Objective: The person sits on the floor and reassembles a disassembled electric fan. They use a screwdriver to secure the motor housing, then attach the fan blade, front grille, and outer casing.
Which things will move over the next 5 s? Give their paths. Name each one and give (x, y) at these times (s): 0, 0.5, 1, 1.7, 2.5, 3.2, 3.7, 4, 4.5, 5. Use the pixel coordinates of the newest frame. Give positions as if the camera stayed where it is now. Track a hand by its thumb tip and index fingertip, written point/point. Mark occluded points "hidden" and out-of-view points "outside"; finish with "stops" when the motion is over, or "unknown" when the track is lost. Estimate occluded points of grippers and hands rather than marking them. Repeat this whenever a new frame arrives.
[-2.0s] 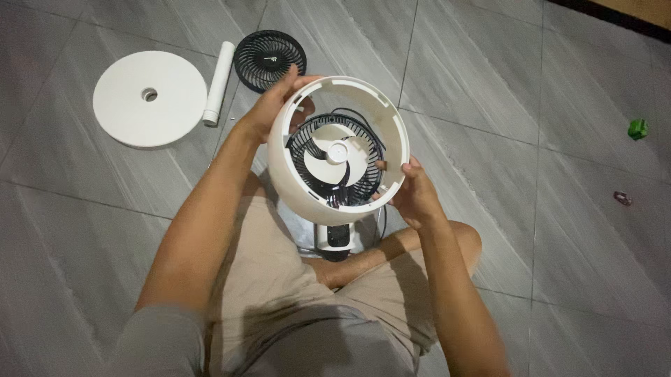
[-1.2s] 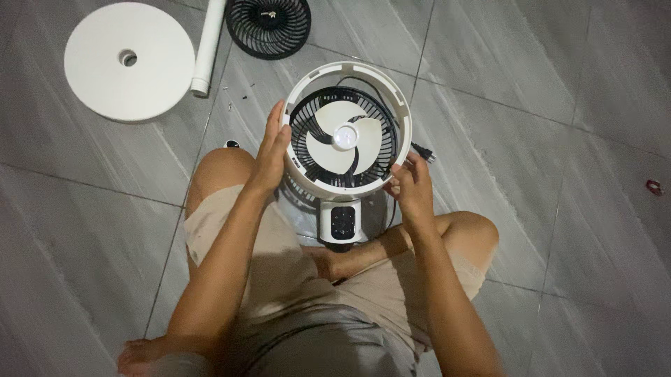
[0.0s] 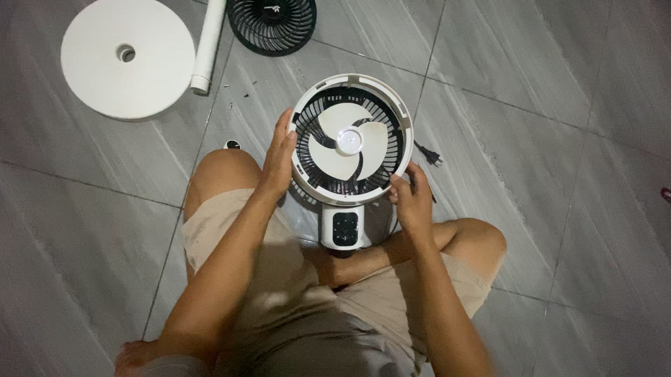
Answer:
left hand: (291, 132)/(290, 109) (291, 135)/(289, 112) (290, 136)/(290, 114) (291, 137)/(290, 115) (291, 135)/(287, 115) (294, 136)/(290, 114) (307, 166)/(280, 120) (322, 208)/(280, 126) (305, 175)/(279, 125) (298, 134)/(295, 131)
right hand: (395, 177)/(400, 164) (393, 181)/(403, 163) (392, 181)/(403, 164) (394, 180)/(402, 163) (393, 182)/(402, 168) (397, 176)/(402, 166) (401, 170)/(406, 157) (396, 173)/(404, 157) (394, 173)/(401, 157) (412, 142)/(403, 149)

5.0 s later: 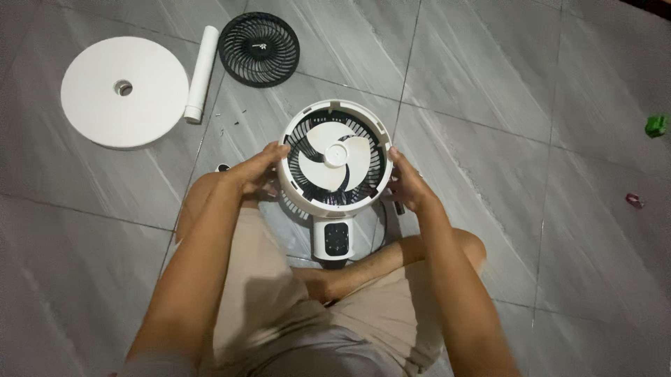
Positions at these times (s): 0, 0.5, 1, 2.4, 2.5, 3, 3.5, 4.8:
white ring-shaped fan casing: (334, 158) (343, 143) (351, 143) (336, 214) (335, 214) (338, 212) (340, 210) hidden
fan head with black rear grille and white motor body: (335, 167) (341, 157) (356, 104) (346, 152) (345, 151) (345, 150) (346, 150) (334, 139)
left hand: (286, 144)/(285, 143) (288, 150)/(286, 113) (283, 176)/(286, 81) (301, 152)/(287, 157) (302, 157)/(287, 157) (308, 180)/(288, 169) (309, 184)/(294, 166) (356, 162)/(352, 123)
right hand: (395, 150)/(388, 157) (407, 152)/(394, 138) (399, 203)/(426, 137) (387, 197)/(394, 184) (388, 190)/(394, 182) (393, 187)/(392, 167) (385, 185)/(407, 157) (373, 199)/(393, 145)

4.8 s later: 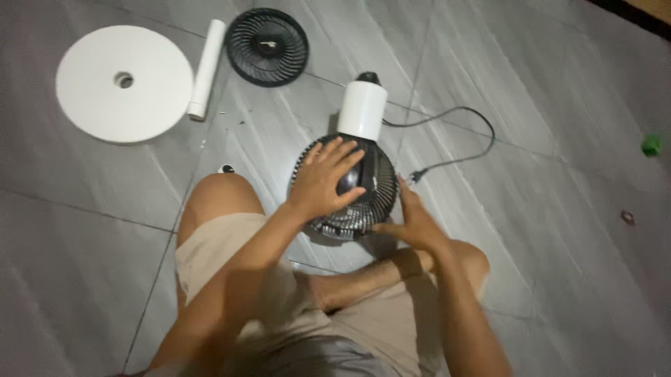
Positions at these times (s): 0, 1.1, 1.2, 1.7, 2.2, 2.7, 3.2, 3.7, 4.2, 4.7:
fan head with black rear grille and white motor body: (348, 173) (352, 171) (350, 172) (358, 179) (364, 180) (360, 175) (353, 173) (355, 175) (357, 178) (366, 182)
small screw: hidden (260, 107) (262, 102) (409, 140) (372, 244) (355, 241) (354, 241) (353, 242) hidden hidden
left hand: (362, 192)/(360, 152) (376, 204)/(367, 169) (378, 200)/(368, 162) (374, 198)/(371, 159) (377, 196)/(374, 158) (378, 195)/(374, 157) (377, 194)/(371, 155) (377, 195)/(372, 156) (375, 198)/(371, 160) (376, 199)/(374, 164)
right hand: (375, 228)/(396, 174) (266, 115)/(270, 115) (260, 110)/(268, 108) (415, 145)/(421, 143) (373, 247)/(375, 241) (358, 243)/(362, 243) (367, 243)/(371, 250) (364, 243)/(370, 248) (371, 262)/(368, 252) (429, 219)/(433, 215)

